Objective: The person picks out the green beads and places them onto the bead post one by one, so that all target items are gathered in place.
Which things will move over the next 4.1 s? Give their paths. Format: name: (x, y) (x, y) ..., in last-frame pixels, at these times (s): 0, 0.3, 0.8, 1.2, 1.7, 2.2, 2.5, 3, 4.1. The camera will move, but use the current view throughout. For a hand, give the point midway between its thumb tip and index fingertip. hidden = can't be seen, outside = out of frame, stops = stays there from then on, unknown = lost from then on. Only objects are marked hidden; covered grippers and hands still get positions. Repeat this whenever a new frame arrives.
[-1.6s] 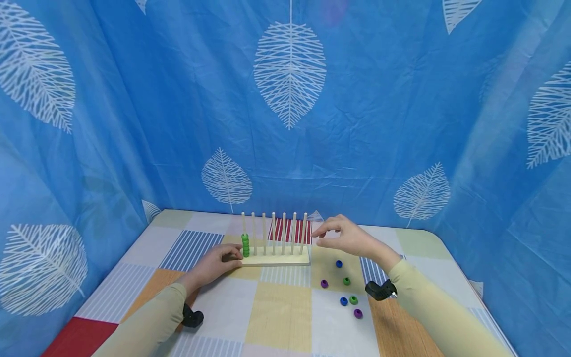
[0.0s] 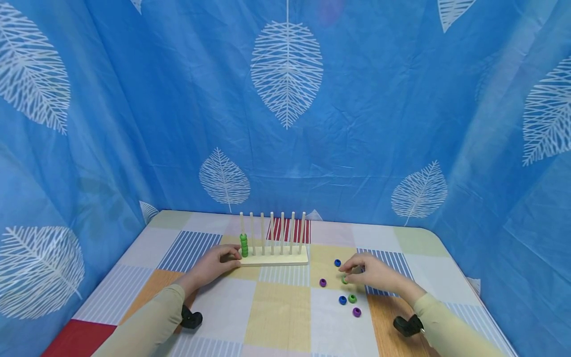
green bead: (344, 281) (344, 281) (344, 281) (344, 281) (345, 279) (345, 279) (345, 279) (345, 279) (350, 254)
right hand: (346, 276) (347, 279) (348, 280) (347, 280) (347, 280) (347, 280) (347, 281) (347, 281) (353, 257)

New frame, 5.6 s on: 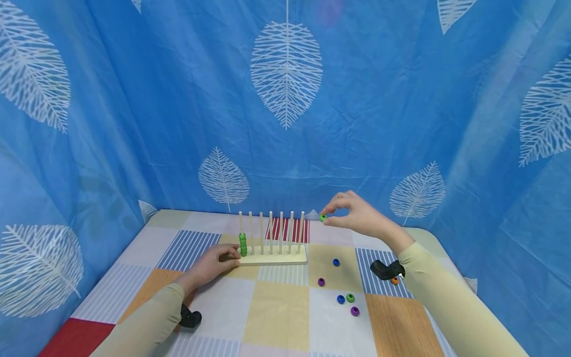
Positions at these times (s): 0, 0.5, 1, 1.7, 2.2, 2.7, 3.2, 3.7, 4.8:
green bead: (323, 218) (304, 211) (283, 211) (261, 210) (251, 207) (243, 209) (241, 209) (240, 215) (242, 232)
right hand: (325, 221) (306, 214) (285, 213) (262, 212) (252, 209) (244, 209) (242, 210) (240, 213) (280, 211)

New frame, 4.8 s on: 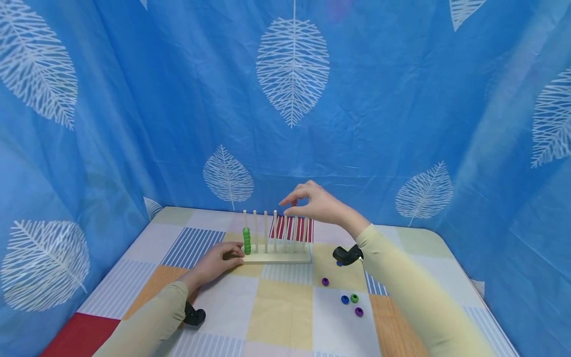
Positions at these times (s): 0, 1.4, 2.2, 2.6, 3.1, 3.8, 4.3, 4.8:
right hand: (284, 211) (322, 251) (333, 270) (345, 283) (353, 291) (357, 298) stops

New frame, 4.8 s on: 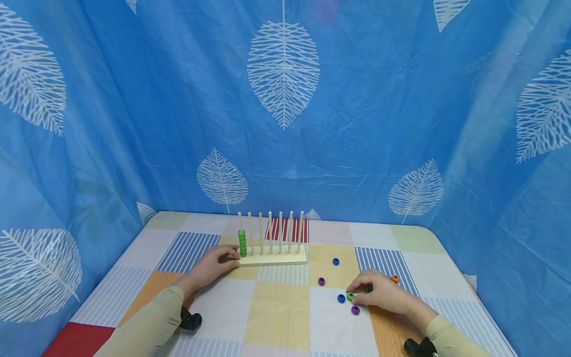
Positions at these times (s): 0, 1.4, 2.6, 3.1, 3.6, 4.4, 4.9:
green bead: (351, 297) (350, 262) (329, 222) (314, 213) (292, 210) (263, 209) (250, 208)
right hand: (352, 297) (353, 265) (331, 225) (316, 216) (294, 213) (264, 210) (251, 209)

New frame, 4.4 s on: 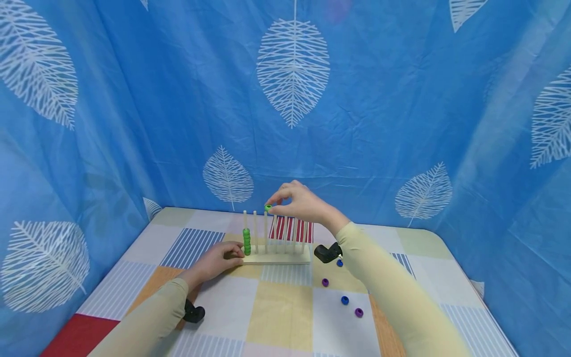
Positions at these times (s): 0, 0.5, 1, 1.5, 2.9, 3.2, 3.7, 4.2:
green bead: (269, 208) (256, 206) (248, 208) (245, 209) (246, 226) stops
right hand: (270, 209) (257, 208) (249, 208) (246, 210) (252, 207) (265, 205) (291, 210) (320, 232)

